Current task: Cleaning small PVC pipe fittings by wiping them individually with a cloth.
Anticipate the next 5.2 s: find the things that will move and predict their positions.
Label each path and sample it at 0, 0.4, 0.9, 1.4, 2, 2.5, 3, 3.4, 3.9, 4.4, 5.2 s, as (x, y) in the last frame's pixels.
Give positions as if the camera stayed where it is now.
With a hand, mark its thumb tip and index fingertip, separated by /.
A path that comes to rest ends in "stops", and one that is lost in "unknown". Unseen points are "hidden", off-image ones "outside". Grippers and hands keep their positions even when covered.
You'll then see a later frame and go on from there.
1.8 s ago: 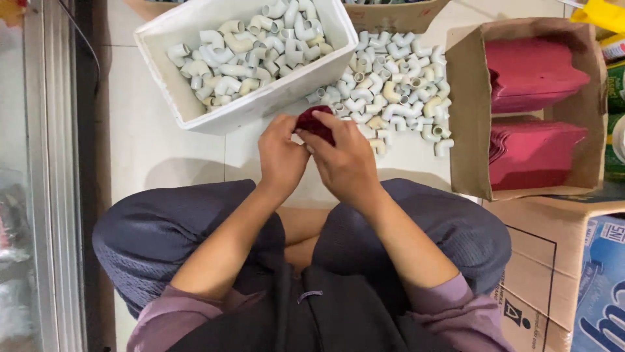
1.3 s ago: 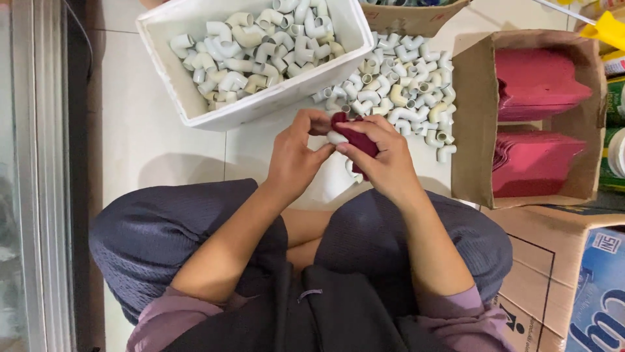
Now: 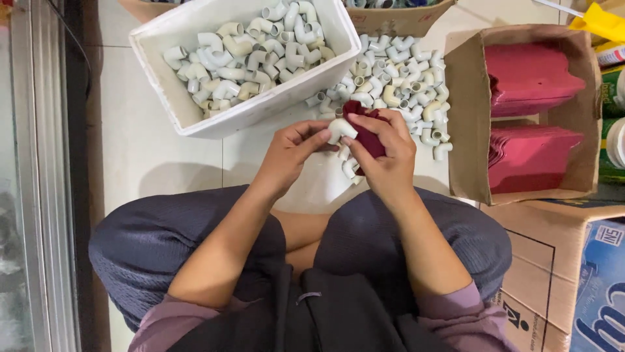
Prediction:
dark red cloth: (366, 132) (358, 134) (390, 124) (404, 113) (345, 103) (329, 121) (343, 162) (338, 135) (359, 122) (369, 143) (368, 134)
cream PVC elbow fitting: hidden hidden (332, 146) (337, 147) (329, 126) (307, 124) (331, 134) (320, 117) (339, 132) (298, 107) (241, 73)
left hand: (328, 134)/(334, 127) (328, 137)/(329, 124) (278, 91)/(267, 63) (327, 159)/(330, 152) (324, 132)/(334, 129) (297, 113)/(319, 125) (318, 122)/(332, 143) (322, 128)/(333, 126) (329, 134)/(338, 122) (242, 90)/(244, 75) (334, 176)/(344, 173)
right hand: (343, 135)/(351, 112) (353, 131)/(344, 113) (392, 125)/(389, 91) (409, 106)/(418, 91) (348, 122)/(337, 108) (330, 134)/(317, 132) (332, 143)/(330, 121) (325, 142)/(326, 126) (339, 138)/(349, 107) (369, 124)/(372, 112) (363, 114)/(371, 104)

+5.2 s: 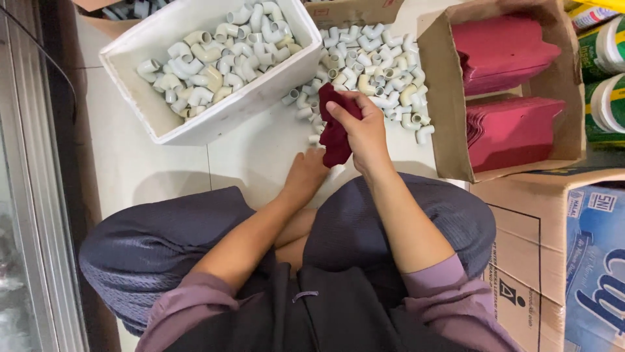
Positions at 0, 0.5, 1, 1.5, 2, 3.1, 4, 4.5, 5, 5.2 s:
dark red cloth: (335, 123) (314, 122) (319, 152) (309, 127) (313, 138) (336, 120) (312, 142) (315, 147) (302, 146) (309, 168)
white PVC elbow fitting: hidden (292, 119) (302, 127) (289, 120) (287, 109) hidden hidden hidden hidden hidden
off-white PVC elbow fitting: hidden hidden hidden hidden hidden hidden (300, 136) (290, 131) (281, 129) (293, 136)
left hand: (315, 170)/(324, 165) (292, 127)/(286, 117) (293, 128)/(292, 115) (290, 123)/(291, 113) (283, 116)/(279, 103) (324, 157)/(327, 143) (308, 151)/(296, 130) (281, 133)/(288, 134) (293, 138)/(286, 126) (293, 143)/(292, 125)
right hand: (326, 103)/(334, 93) (316, 110)/(309, 102) (301, 129)/(303, 112) (288, 135)/(296, 121) (290, 138)/(301, 133) (337, 100)/(331, 90) (316, 121)/(304, 112) (298, 147)/(304, 124) (289, 149)/(289, 132) (290, 160)/(295, 146)

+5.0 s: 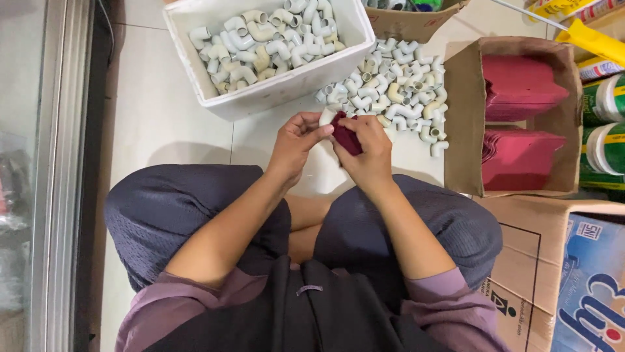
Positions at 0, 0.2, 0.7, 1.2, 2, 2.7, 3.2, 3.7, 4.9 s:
dark red cloth: (347, 136) (347, 158) (339, 119) (403, 107) (381, 106) (351, 127) (353, 157) (351, 133) (414, 106)
off-white PVC elbow fitting: (327, 117) (337, 125) (338, 137) hidden hidden hidden hidden hidden hidden
white PVC elbow fitting: hidden hidden hidden hidden (347, 109) (329, 121) (339, 127) (330, 116) hidden
left hand: (336, 128)/(329, 116) (338, 131)/(337, 116) (342, 139)/(330, 101) (286, 40)/(259, 15) (347, 121)/(343, 117) (323, 118)/(326, 117) (345, 137)/(342, 116) (330, 122)/(336, 110) (342, 116)/(340, 107)
right hand: (332, 136)/(338, 120) (331, 147)/(338, 135) (340, 135)/(332, 119) (410, 103)/(411, 82) (376, 97)/(384, 87) (339, 136)/(341, 116) (329, 145)/(332, 133) (334, 136)/(345, 126) (430, 102)/(442, 89)

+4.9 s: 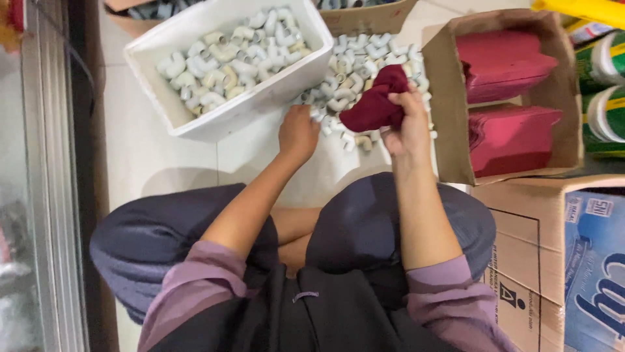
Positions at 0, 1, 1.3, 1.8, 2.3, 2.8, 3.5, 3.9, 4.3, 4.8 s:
dark red cloth: (377, 102) (315, 132) (301, 132) (329, 129) (318, 142) (338, 118) (325, 131) (403, 101) (404, 100) (309, 125)
white PVC elbow fitting: (315, 114) (302, 144) (302, 139) (303, 131) (292, 119) hidden hidden hidden hidden hidden
left hand: (315, 120)/(313, 112) (305, 149)/(301, 141) (294, 132)/(307, 137) (295, 131)/(305, 123) (294, 127)/(292, 116) (214, 91)/(199, 79) (311, 135)/(302, 128) (370, 152)/(369, 146) (341, 152)/(340, 139) (309, 137)/(301, 130)
right hand: (391, 95)/(402, 80) (303, 147)/(305, 124) (302, 143)/(297, 139) (322, 133)/(324, 117) (306, 141)/(315, 132) (352, 105)/(344, 95) (316, 125)/(328, 108) (408, 91)/(412, 79) (409, 90)/(411, 80) (300, 142)/(291, 128)

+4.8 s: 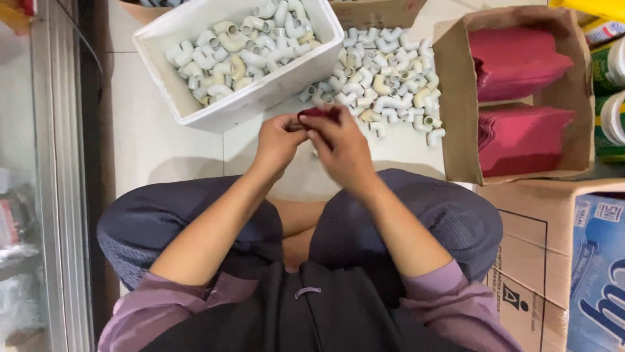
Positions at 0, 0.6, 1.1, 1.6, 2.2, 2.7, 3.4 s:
dark red cloth: (318, 116) (341, 135) (330, 133) (341, 146) (339, 114) (363, 121) (344, 111)
cream PVC elbow fitting: hidden (318, 129) (311, 120) (323, 125) (322, 129) (211, 52) (211, 52)
white PVC elbow fitting: hidden (308, 151) (308, 151) (308, 151) (308, 151) (308, 151) (322, 118)
left hand: (317, 129)/(310, 122) (319, 136)/(304, 119) (319, 136)/(315, 123) (319, 133)/(316, 113) (319, 140)/(318, 125) (292, 117)/(297, 115) (319, 119)/(316, 114)
right hand: (309, 133)/(299, 119) (317, 138)/(324, 120) (310, 135)/(319, 123) (320, 136)/(326, 124) (332, 117)/(326, 116) (344, 114)/(357, 92) (328, 116)/(332, 101)

